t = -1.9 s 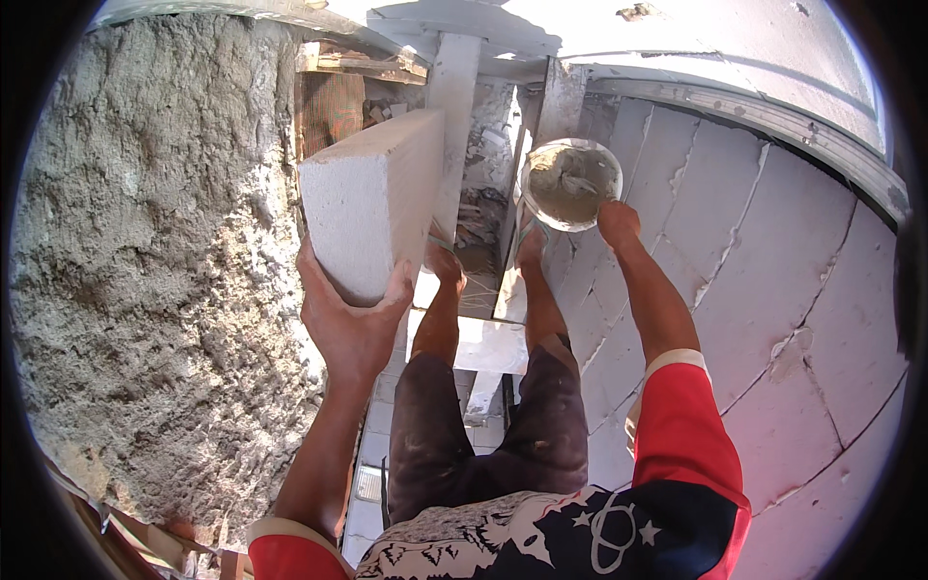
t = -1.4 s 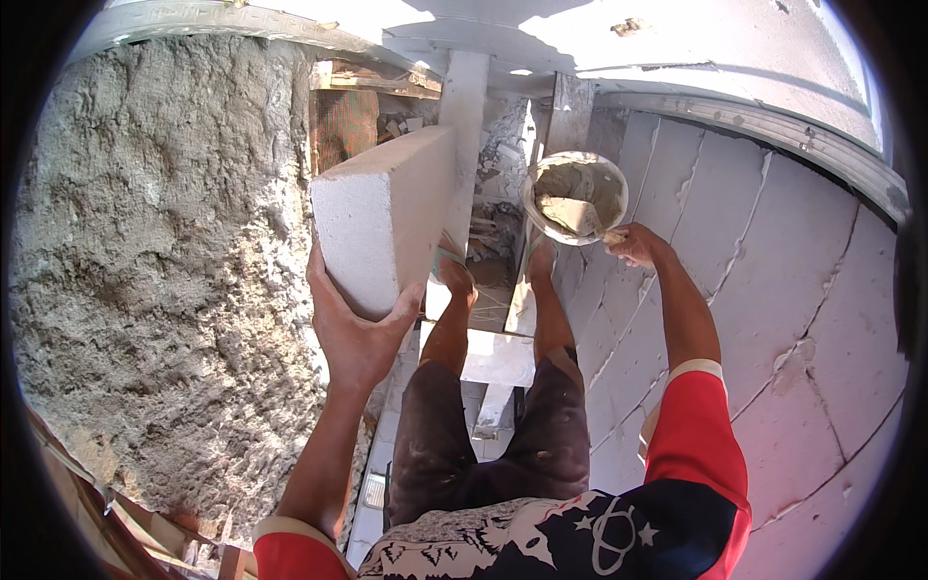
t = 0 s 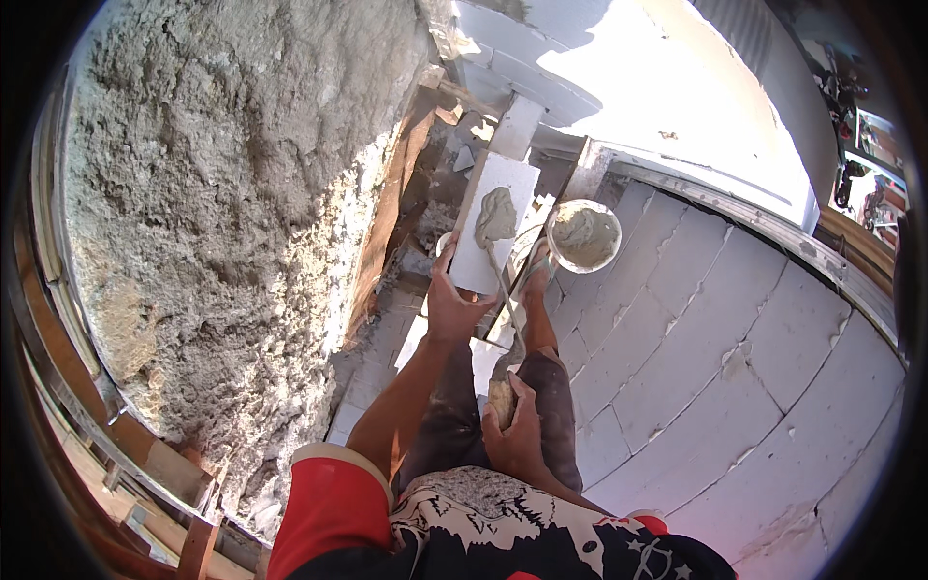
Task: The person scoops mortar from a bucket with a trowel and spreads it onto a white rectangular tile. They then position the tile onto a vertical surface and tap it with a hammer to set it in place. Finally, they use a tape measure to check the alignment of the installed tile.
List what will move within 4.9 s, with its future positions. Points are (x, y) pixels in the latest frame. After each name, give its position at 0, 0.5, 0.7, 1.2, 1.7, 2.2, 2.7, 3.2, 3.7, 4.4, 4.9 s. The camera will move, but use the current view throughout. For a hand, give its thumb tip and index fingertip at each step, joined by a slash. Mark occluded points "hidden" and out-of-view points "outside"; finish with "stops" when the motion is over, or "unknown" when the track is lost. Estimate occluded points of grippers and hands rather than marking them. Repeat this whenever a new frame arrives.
white rectangular block: (493, 222) (490, 224) (478, 223) (459, 213) (463, 216) (485, 219) (485, 222) (460, 220) (463, 193) (462, 324) hidden
wooden-handled trowel: (512, 326) (512, 329) (584, 309) (581, 245) (592, 268) (516, 310) (548, 233) (598, 256) (585, 256) (590, 244) (590, 244)
left hand: (499, 289)/(453, 243) (492, 286)/(449, 244) (490, 282)/(441, 244) (467, 294)/(415, 259) (468, 291)/(421, 257) (493, 286)/(444, 251) (492, 281)/(447, 250) (485, 270)/(469, 252) (480, 246)/(450, 227) (460, 473)/(393, 418) unknown
right hand: (488, 412)/(514, 382) (512, 405)/(530, 369) (565, 377)/(582, 351) (583, 264)/(586, 263) (607, 303)/(605, 294) (521, 378)/(536, 349) (562, 297)/(578, 272) (589, 289)/(601, 278) (579, 289)/(596, 281) (558, 350)/(558, 242) (692, 522)/(788, 375)

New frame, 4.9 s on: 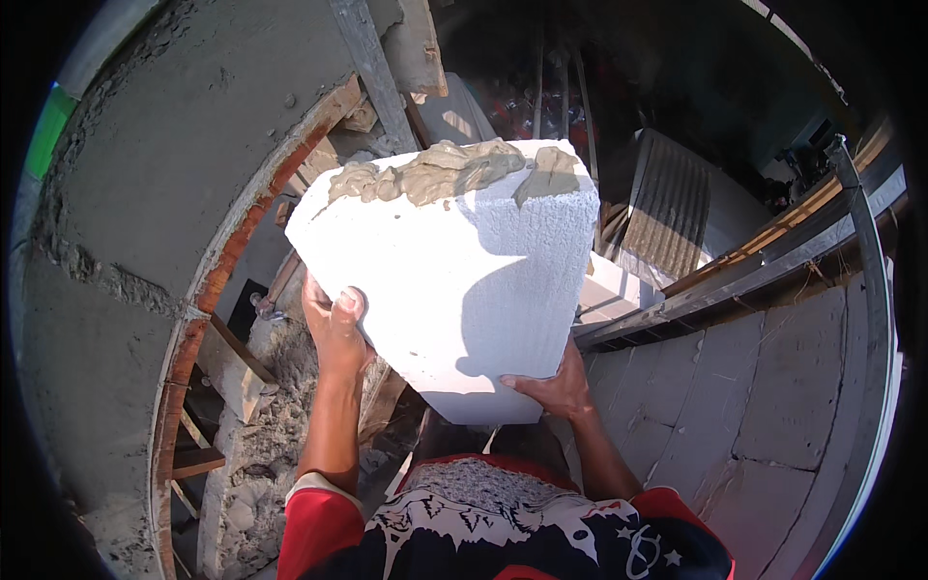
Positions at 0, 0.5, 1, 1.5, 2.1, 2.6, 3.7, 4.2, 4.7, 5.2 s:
white rectangular block: (457, 268) (424, 226) (513, 145) (514, 159) (483, 176) (470, 185) (473, 186) (470, 186) (437, 182) (472, 190)
wooden-handled claw hammer: hidden hidden (290, 268) (290, 268) (290, 268) (290, 268) (290, 268) (290, 268) (302, 272) (437, 288)
left hand: (348, 292)/(336, 245) (318, 297)/(335, 255) (440, 176)/(450, 177) (461, 175)/(464, 183) (448, 202)/(448, 207) (447, 204)/(447, 208) (457, 204)/(452, 215) (443, 206)/(434, 185) (305, 297)/(295, 272) (450, 297)/(464, 276)
right hand: (501, 383)/(532, 323) (545, 321)/(578, 229) (599, 207)/(623, 140) (570, 197)/(590, 145) (531, 205)/(540, 158) (510, 209)/(521, 167) (508, 213)/(518, 168) (506, 208)/(516, 159) (488, 190)/(482, 151) (477, 310)/(479, 273)

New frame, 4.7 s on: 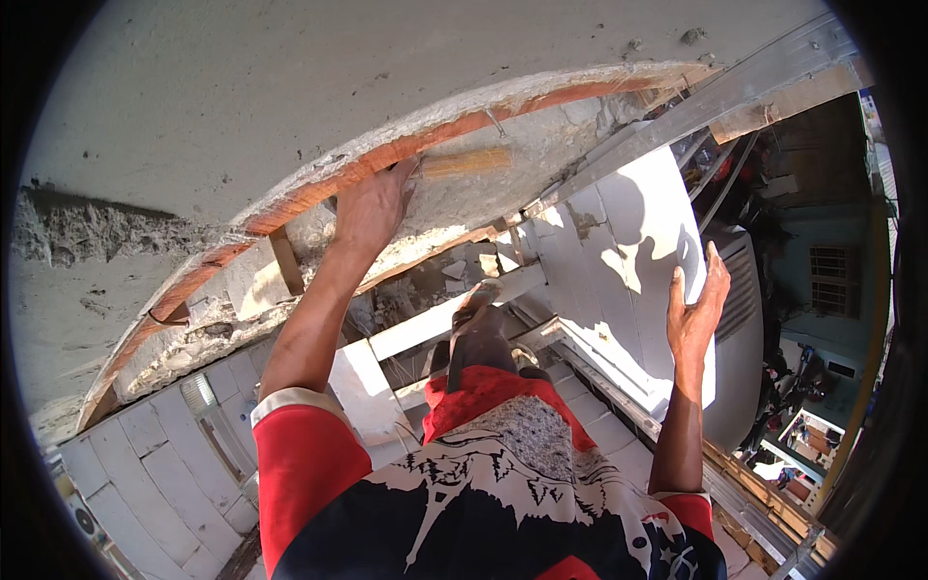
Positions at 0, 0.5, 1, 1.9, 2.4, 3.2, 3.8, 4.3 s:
white rectangular block: (652, 217) (681, 279) (672, 269) (664, 264) (661, 258) (659, 287) (652, 273) (657, 265)
wooden-handled claw hammer: (428, 168) (580, 343) (705, 444) (738, 255) (756, 323) (605, 401) (693, 392) (701, 323)
left hand: (407, 193)/(414, 154) (581, 356)/(605, 344) (656, 254)/(704, 233) (648, 255)/(685, 229) (642, 238)/(674, 205) (642, 230)/(675, 202) stops
right hand: (682, 276)/(715, 247) (582, 369)/(611, 338) (667, 454)/(677, 450) (733, 276)/(731, 276) (714, 337)/(728, 332) (584, 434)/(604, 419) (655, 413)/(678, 403) (674, 366)/(686, 354)

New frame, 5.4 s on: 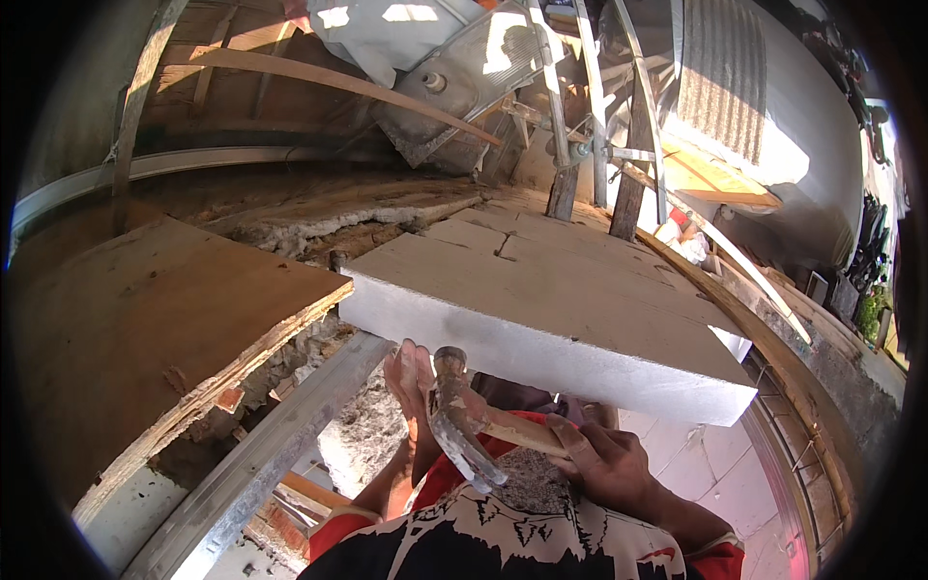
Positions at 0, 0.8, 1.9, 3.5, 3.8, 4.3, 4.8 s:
white rectangular block: (544, 336) (552, 305) (575, 226) (583, 256) (580, 270) (553, 309) (543, 338)
wooden-handled claw hammer: (493, 420) (572, 378) (487, 320) (691, 397) (741, 431) (776, 379) (777, 365)
left hand: (447, 375)/(413, 351) (474, 356)/(442, 321) (595, 355)/(585, 335) (551, 346)/(564, 325) (516, 349)/(503, 309) (475, 324)/(476, 295) (486, 342)/(478, 308)
right hand: (554, 466)/(553, 413) (602, 431)/(610, 401) (532, 372)/(553, 337) (684, 440)/(698, 419) (700, 456)/(715, 436) (725, 422)/(726, 393) (735, 408)/(726, 381)

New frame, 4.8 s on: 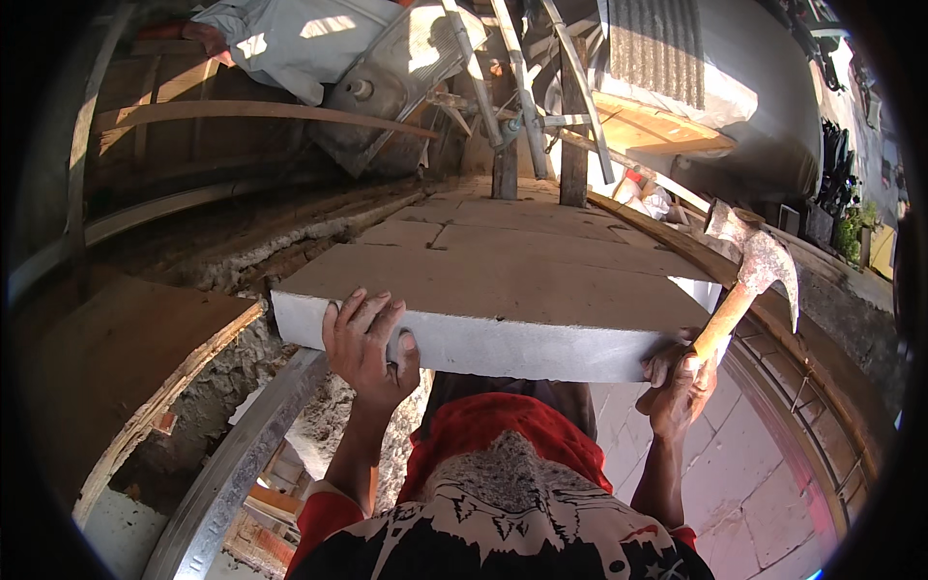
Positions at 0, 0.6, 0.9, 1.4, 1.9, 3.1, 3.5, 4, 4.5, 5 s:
white rectangular block: (486, 319) (484, 316) (474, 317) (484, 314) (512, 318) (530, 295) stops
wooden-handled claw hammer: (737, 302) (598, 224) (508, 192) (634, 223) (738, 218) (624, 381) (575, 342) (596, 247) (603, 218) (570, 384)
left hand: (408, 334)/(395, 303) (458, 368)/(418, 306) (458, 369)/(421, 308) (461, 366)/(419, 305) (478, 368)/(456, 294) (543, 350)/(518, 333) (519, 411)/(491, 395) (496, 449)/(491, 443) (483, 427)/(473, 420) (473, 436)/(467, 442)
right hand: (695, 356)/(683, 328) (636, 267)/(650, 249) (538, 225)/(556, 215) (662, 248)/(666, 233) (724, 314)/(756, 278) (631, 440)/(646, 416) (588, 408)/(597, 360) (637, 255)/(625, 209) (651, 222)/(661, 152) (661, 459)/(701, 453)

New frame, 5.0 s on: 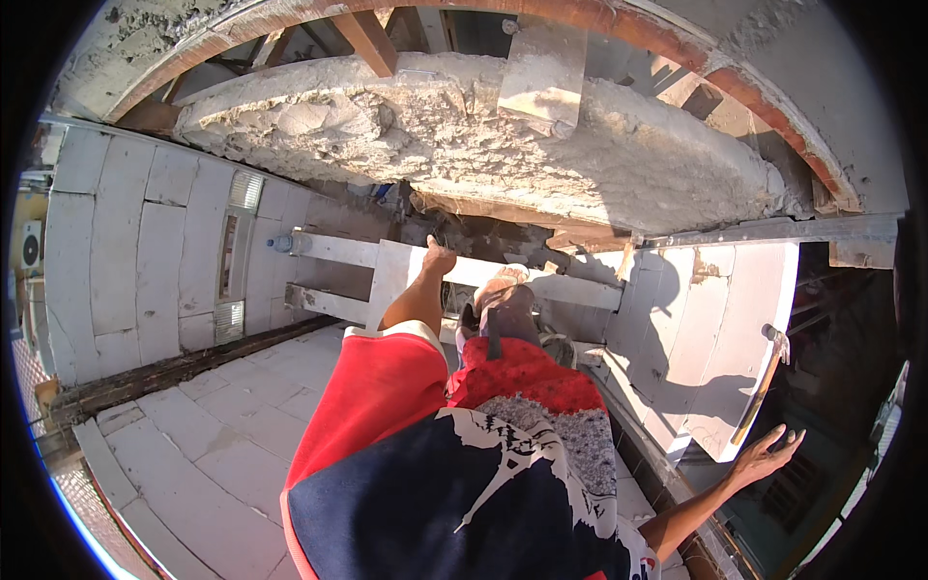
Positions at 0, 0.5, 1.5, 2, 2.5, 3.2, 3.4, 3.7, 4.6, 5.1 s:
left hand: (454, 252)/(425, 238) (439, 275)/(415, 259) (447, 283)/(427, 266) (475, 262)/(471, 262) (506, 282)/(501, 273) (507, 280)/(504, 274) (491, 283)/(490, 276) (497, 300)/(496, 289) (498, 272)/(494, 264) (533, 262)/(532, 249)
right hand: (785, 427)/(803, 429) (736, 408)/(758, 402) (614, 394)/(623, 385) (555, 395)/(561, 390) (494, 392)/(504, 390) (477, 363)/(492, 366) (475, 362)/(488, 369) stops

